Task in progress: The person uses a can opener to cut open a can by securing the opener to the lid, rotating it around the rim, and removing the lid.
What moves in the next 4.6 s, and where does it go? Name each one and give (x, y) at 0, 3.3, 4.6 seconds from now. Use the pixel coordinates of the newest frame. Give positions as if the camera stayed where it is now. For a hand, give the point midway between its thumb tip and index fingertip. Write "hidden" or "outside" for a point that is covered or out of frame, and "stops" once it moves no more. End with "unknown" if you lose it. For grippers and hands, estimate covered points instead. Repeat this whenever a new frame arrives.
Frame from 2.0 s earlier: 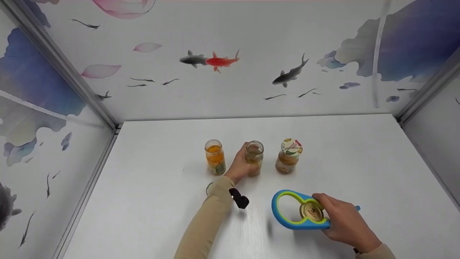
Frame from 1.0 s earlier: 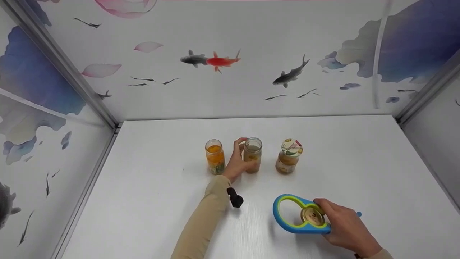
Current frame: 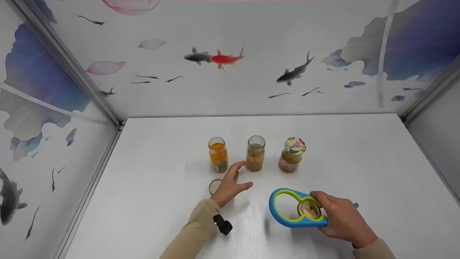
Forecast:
blue and green jar opener: (305, 209) (290, 199) (299, 197)
gold metal lid: (309, 209) hidden (257, 184)
right hand: (312, 211) (296, 195) (304, 198)

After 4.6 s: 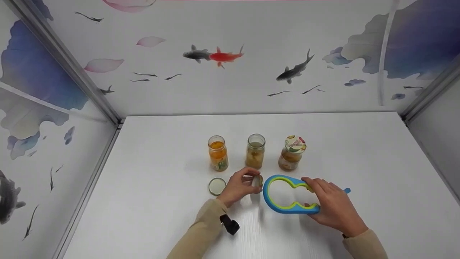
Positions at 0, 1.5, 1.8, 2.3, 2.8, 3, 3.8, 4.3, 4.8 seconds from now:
blue and green jar opener: (299, 196) (301, 198) (302, 199) (305, 200) (313, 200) (318, 199) (348, 200) (358, 203) (360, 205)
left hand: (264, 181) (263, 187) (268, 187) (273, 187) (280, 178) (284, 176) (291, 159) (294, 155) (297, 150)
right hand: (304, 196) (306, 200) (307, 201) (310, 201) (319, 202) (325, 202) (354, 205) (364, 208) (366, 211)

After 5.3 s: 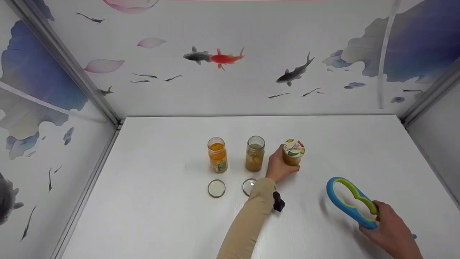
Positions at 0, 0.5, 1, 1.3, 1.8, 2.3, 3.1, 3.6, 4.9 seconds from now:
blue and green jar opener: (359, 207) (359, 210) (354, 210) (352, 208) (351, 201) (344, 191) (326, 188) (307, 193) (293, 199)
wide glass jar of amber fruit: (292, 158) (288, 161) (290, 165) (292, 173) (294, 185) (295, 196) (293, 205) stops
white fruit-patterned lid: (294, 148) (290, 152) (292, 157) (293, 164) (296, 176) (296, 188) (296, 198) stops
left hand: (297, 156) (294, 161) (296, 165) (299, 172) (304, 184) (304, 195) (304, 204) (301, 204) (300, 203)
right hand: (366, 215) (364, 217) (361, 217) (361, 216) (360, 209) (354, 197) (335, 192) (316, 197) (302, 201)

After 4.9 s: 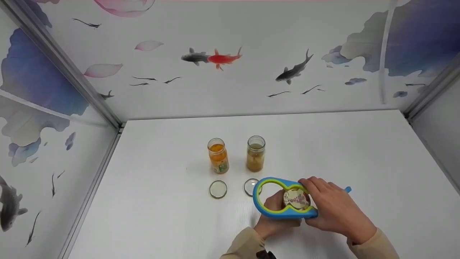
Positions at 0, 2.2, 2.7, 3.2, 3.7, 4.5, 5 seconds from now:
blue and green jar opener: (295, 199) (287, 203) (285, 211) (298, 195) (321, 189) (340, 192) (344, 194)
wide glass jar of amber fruit: (294, 206) hidden hidden (283, 209) (281, 209) (285, 191) (289, 179)
white fruit-patterned lid: (296, 199) (289, 201) (288, 207) (300, 192) (322, 188) (341, 192) (346, 194)
right hand: (304, 201) (301, 189) (298, 193) (313, 181) (335, 180) (355, 191) (359, 194)

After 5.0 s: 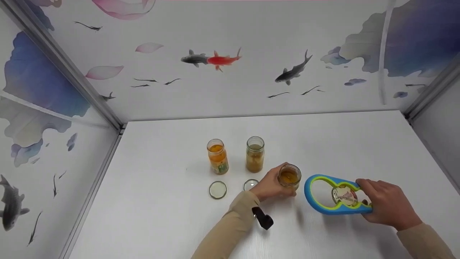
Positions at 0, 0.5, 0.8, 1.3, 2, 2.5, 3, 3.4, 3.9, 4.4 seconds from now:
blue and green jar opener: (344, 195) (345, 196) (345, 196) (345, 197) (342, 199) (339, 200) (334, 200) (332, 200) (329, 201) (321, 204)
wide glass jar of amber fruit: (288, 179) (292, 168) (293, 163) stops
white fruit-patterned lid: (345, 195) (346, 196) (346, 196) (345, 197) (343, 200) (340, 201) (334, 200) (333, 200) (329, 201) (322, 203)
left hand: (300, 182) (301, 167) (302, 162) (303, 158) (298, 153) (291, 160) (286, 174) (286, 185) (290, 198) (298, 204)
right hand: (358, 195) (360, 197) (360, 197) (359, 198) (356, 199) (353, 201) (348, 202) (348, 201) (342, 202) (334, 204)

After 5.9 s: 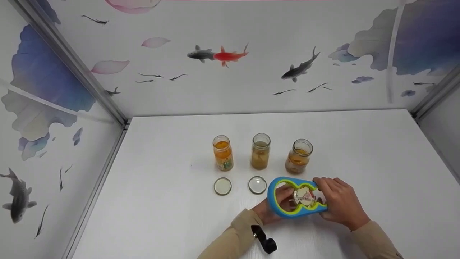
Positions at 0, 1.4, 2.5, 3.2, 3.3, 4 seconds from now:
blue and green jar opener: (304, 197) (316, 193) (341, 191) (342, 192) (344, 190) (347, 183)
left hand: (303, 186) (306, 195) (306, 190) (310, 189) (310, 190) (306, 192)
right hand: (315, 194) (331, 194) (356, 200) (358, 201) (359, 200) (363, 194)

